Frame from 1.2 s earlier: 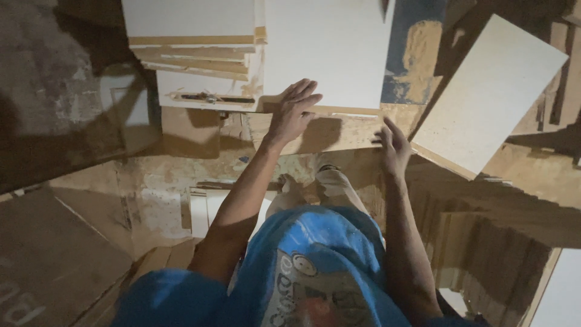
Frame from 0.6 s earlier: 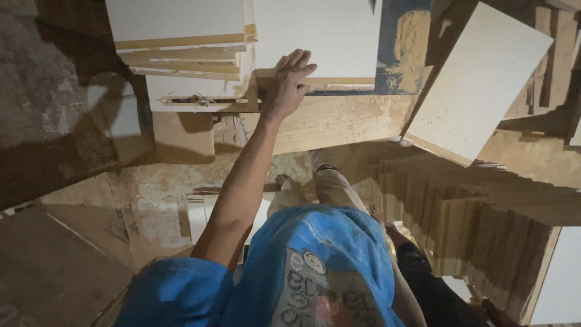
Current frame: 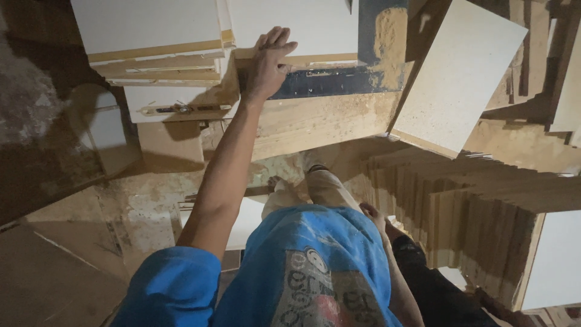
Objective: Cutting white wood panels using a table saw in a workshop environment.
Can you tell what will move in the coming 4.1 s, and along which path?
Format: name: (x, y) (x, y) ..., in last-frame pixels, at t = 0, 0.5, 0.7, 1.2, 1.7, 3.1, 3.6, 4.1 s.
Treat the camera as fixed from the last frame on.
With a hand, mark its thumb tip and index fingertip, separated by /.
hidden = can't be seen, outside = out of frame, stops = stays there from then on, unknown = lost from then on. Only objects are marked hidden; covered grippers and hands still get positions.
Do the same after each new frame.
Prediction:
white wood panel with tan edge: (294, 30) (293, 22) (294, 19) (294, 14) (293, 6) outside outside outside
left hand: (293, 65)/(296, 40) (292, 56)/(295, 27) (292, 53)/(296, 26) (294, 37)/(294, 8) (294, 23)/outside outside unknown
right hand: (361, 208)/(360, 204) (365, 200)/(364, 196) (368, 198)/(366, 195) (372, 195)/(370, 192) (370, 191)/(369, 188) (336, 196)/(334, 194) (313, 199)/(310, 198) (309, 206)/(308, 205)

